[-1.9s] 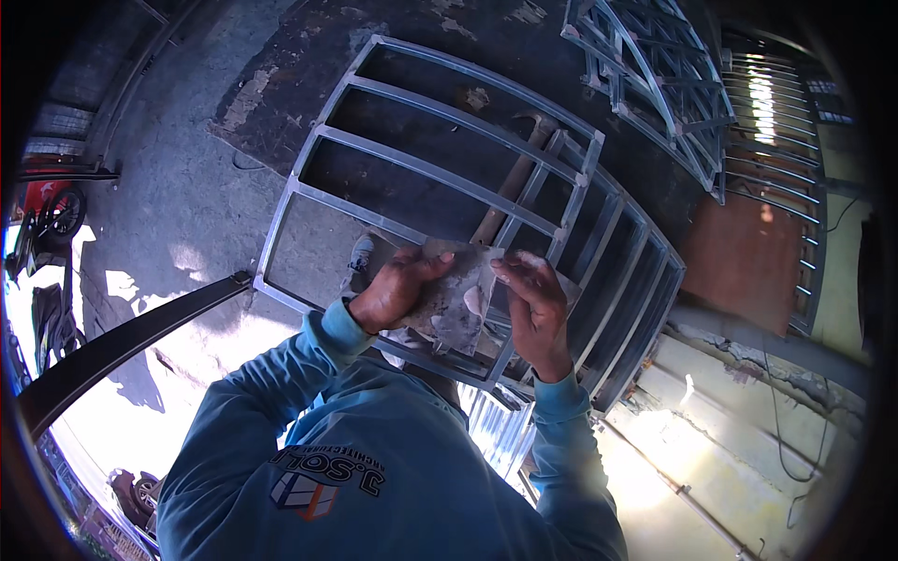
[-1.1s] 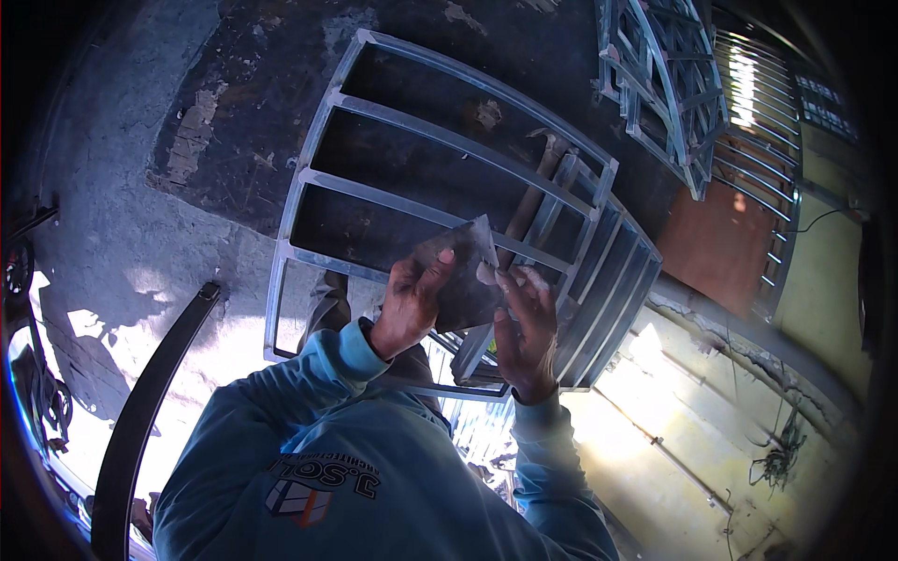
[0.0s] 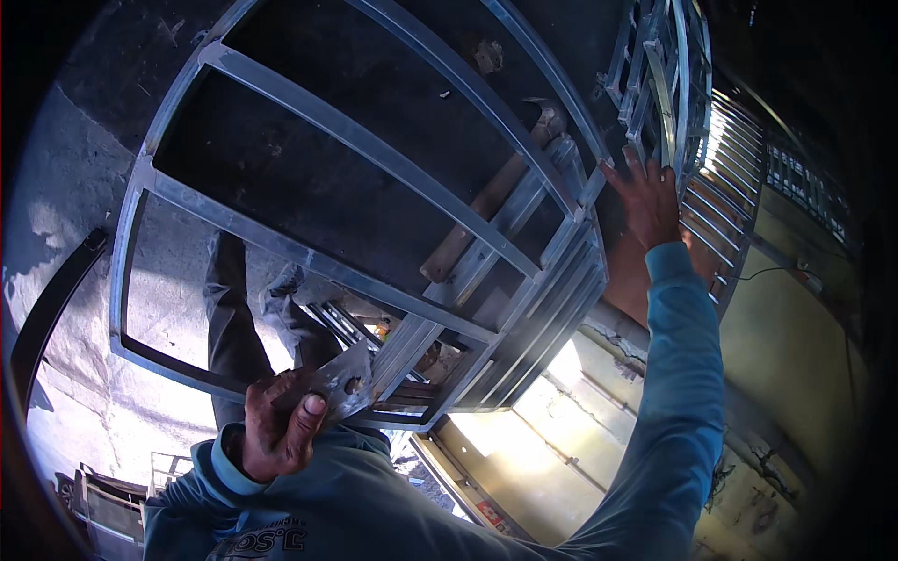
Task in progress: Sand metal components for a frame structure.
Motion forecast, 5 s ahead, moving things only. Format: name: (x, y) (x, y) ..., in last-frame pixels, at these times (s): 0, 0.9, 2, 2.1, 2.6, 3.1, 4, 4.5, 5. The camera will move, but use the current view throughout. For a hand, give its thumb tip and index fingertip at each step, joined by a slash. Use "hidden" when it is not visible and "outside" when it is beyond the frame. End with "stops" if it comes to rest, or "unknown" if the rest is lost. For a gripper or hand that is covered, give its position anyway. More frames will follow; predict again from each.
putty-smeared metal plate: (330, 388) (344, 412) (240, 338) (237, 321) (151, 285) (298, 448) (324, 458) (324, 464) (312, 438)
left hand: (320, 401)/(328, 389) (342, 430)/(345, 398) (202, 320)/(231, 299) (205, 298)/(229, 282) (146, 305)/(134, 245) (278, 439)/(287, 421) (302, 454)/(316, 431) (300, 458)/(317, 439) (294, 428)/(310, 416)
right hand: (638, 188)/(604, 159) (624, 186)/(602, 164) (597, 324)/(619, 299) (591, 336)/(613, 311) (506, 416)/(513, 389) (436, 440)/(428, 417) (439, 444)/(434, 420) (456, 470)/(456, 442) (440, 465)/(443, 437)

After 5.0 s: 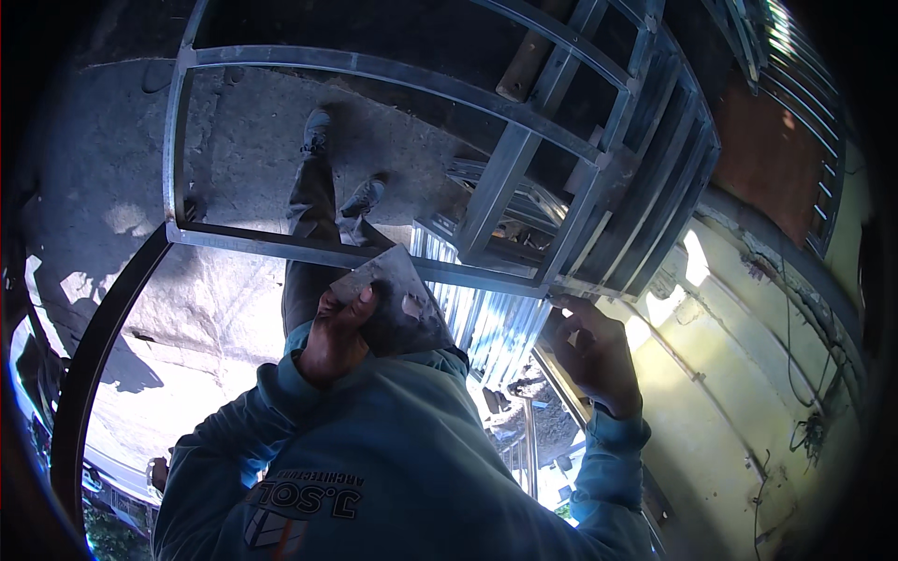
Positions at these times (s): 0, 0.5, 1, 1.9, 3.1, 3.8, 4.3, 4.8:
putty-smeared metal plate: (393, 304) (302, 317) (260, 290) (150, 177) (166, 182) (133, 177) (120, 130) outside
left hand: (370, 292)/(391, 277) (284, 316)/(311, 299) (252, 296)/(258, 261) (122, 140)/(158, 153) (151, 171)/(165, 156) (107, 148)/(140, 135) (90, 117)/(126, 98) unknown
right hand: (555, 344)/(557, 305) (423, 319)/(393, 288) (309, 327)/(281, 263) (197, 264)/(205, 234) (193, 264)/(203, 216) (189, 333)/(183, 263) (174, 206)/(183, 122) unknown

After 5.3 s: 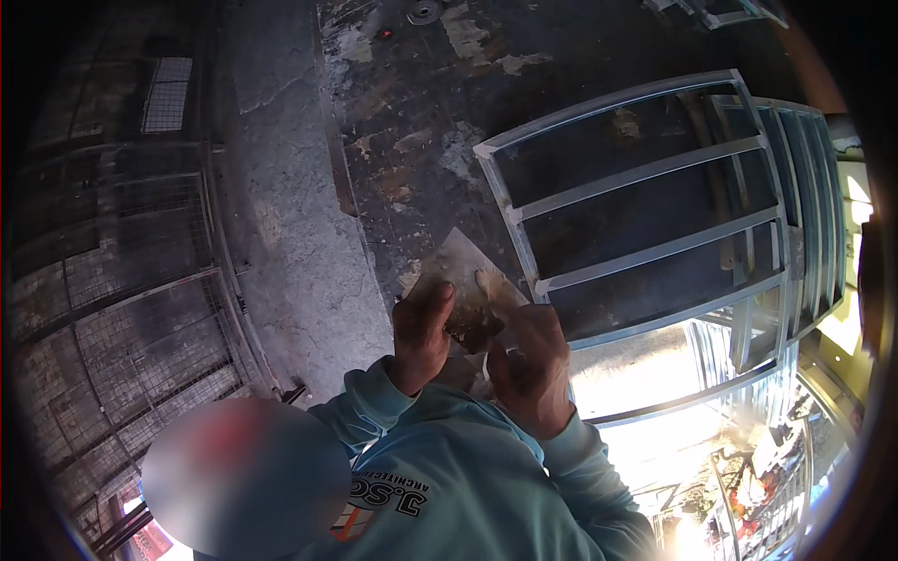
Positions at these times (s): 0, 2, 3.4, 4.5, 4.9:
putty-smeared metal plate: (466, 290) (367, 158) (392, 360) (253, 285) (238, 267)
left hand: (442, 304)/(458, 285) (356, 125)/(391, 129) (392, 353)/(425, 325) (241, 268)/(248, 251) (225, 261)/(240, 235)
right hand: (503, 342)/(506, 301) (438, 297)/(459, 227) (419, 416)/(407, 397) (708, 303)/(699, 297) (702, 265)/(702, 263)

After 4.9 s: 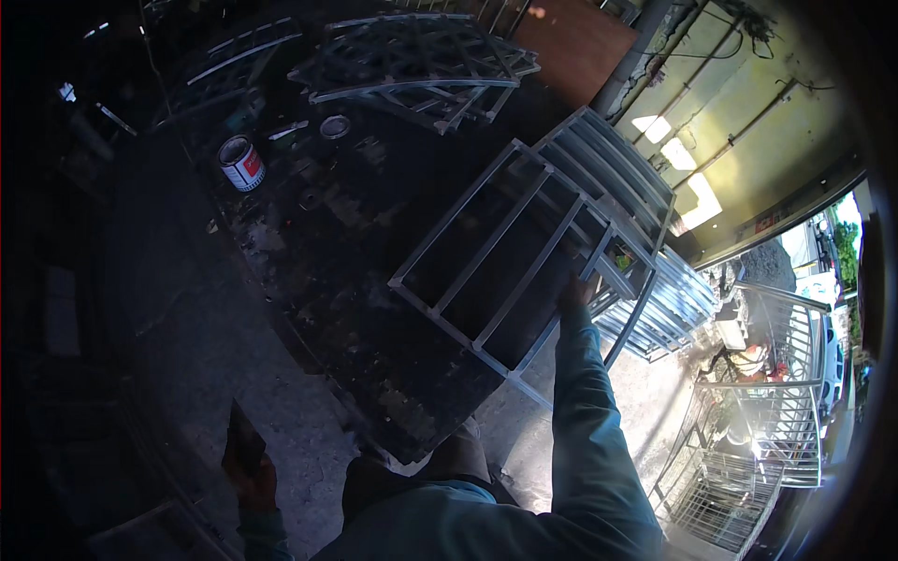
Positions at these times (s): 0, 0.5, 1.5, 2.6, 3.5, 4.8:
putty-smeared metal plate: (243, 442) (189, 433) (136, 369) (197, 174) (214, 136) (215, 126)
rectangular steel frame with crossbars: (533, 269) (580, 188) (548, 194) (394, 48) (411, 56) (401, 61)
left hand: (228, 439)/(234, 411) (185, 428)/(181, 402) (131, 365)/(131, 342) (191, 162)/(205, 159) (210, 125)/(220, 129) (212, 113)/(225, 114)
right hand: (564, 272)/(565, 272) (674, 267)/(659, 284) (424, 61)/(353, 92) (456, 24)/(453, 32) (444, 38)/(447, 44) (442, 7)/(450, 7)

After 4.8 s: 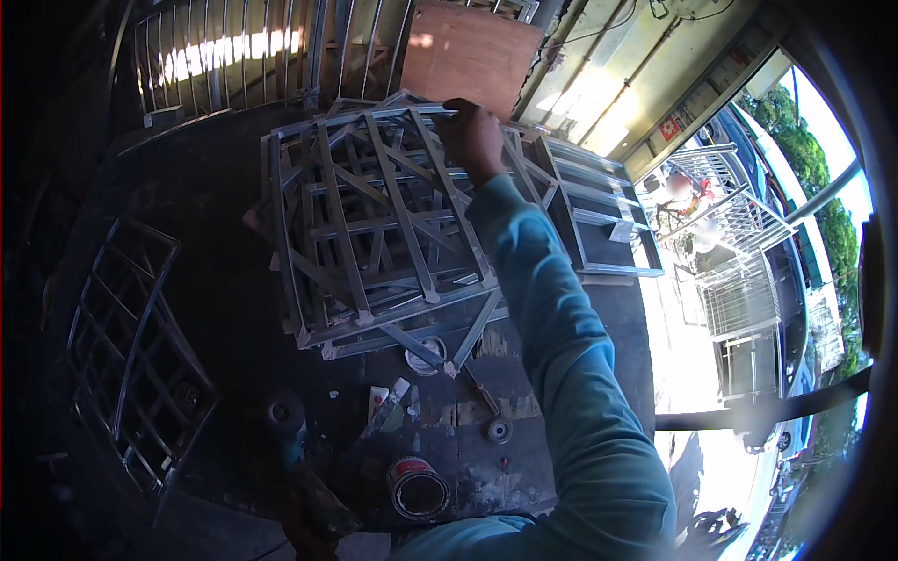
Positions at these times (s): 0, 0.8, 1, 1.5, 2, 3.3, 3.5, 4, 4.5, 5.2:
putty-smeared metal plate: (323, 502) (338, 512) (347, 514) (447, 517) outside (634, 441) (660, 417) (667, 378) (642, 305) (687, 294)
plain flat metal scraper: (622, 231) (622, 231) (622, 231) (622, 231) (622, 231) (622, 231) (622, 231) (622, 231) (644, 240) (681, 264)
left hand: (284, 494)/(299, 476) (303, 505)/(313, 488) (315, 511)/(322, 491) (419, 515)/(423, 496) outside/(506, 554) (626, 446)/(622, 436) (656, 424)/(650, 416) (665, 386)/(656, 379) (640, 319)/(639, 305) (680, 298)/(674, 291)
right hand: (453, 121)/(456, 115) (543, 237)/(548, 230) (537, 244)/(544, 236) (603, 349)/(602, 345) (575, 507)/(571, 505) (674, 308)/(671, 304) (673, 299)/(672, 295) (626, 239)/(625, 221) (644, 239)/(643, 235) (680, 265)/(676, 264)

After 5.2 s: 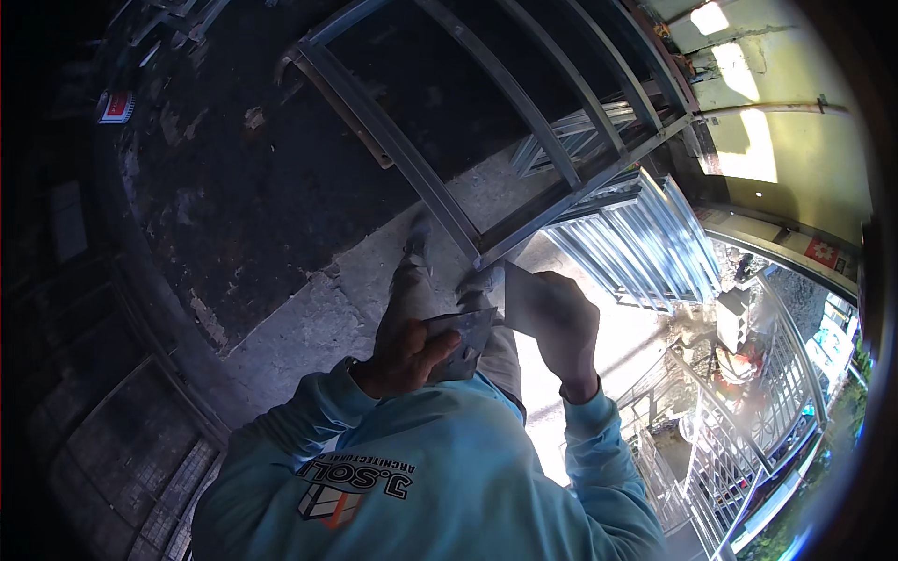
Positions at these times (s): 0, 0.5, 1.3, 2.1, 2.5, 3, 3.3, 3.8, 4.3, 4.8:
putty-smeared metal plate: (456, 344) (429, 180) (424, 180) (471, 283) (555, 286) (499, 185) (513, 117) (523, 114) (532, 244) (499, 182)
plain flat metal scraper: (530, 300) (473, 298) (471, 294) (532, 349) (587, 320) (602, 270) (563, 235) (566, 228) (583, 282) (574, 228)
left hand: (434, 322)/(443, 298) (426, 168)/(427, 167) (417, 168)/(425, 169) (459, 259)/(480, 258) (556, 269)/(564, 239) (488, 186)/(502, 168) (495, 112)/(518, 99) (522, 95)/(522, 103) (531, 209)/(547, 207) (487, 155)/(501, 149)
right hand: (531, 303)/(526, 287) (493, 290)/(488, 290) (495, 291)/(491, 287) (525, 344)/(529, 325) (587, 342)/(588, 322) (617, 252)/(614, 249) (579, 224)/(578, 228) (582, 219)/(582, 227) (582, 257)/(582, 258) (588, 212)/(588, 216)

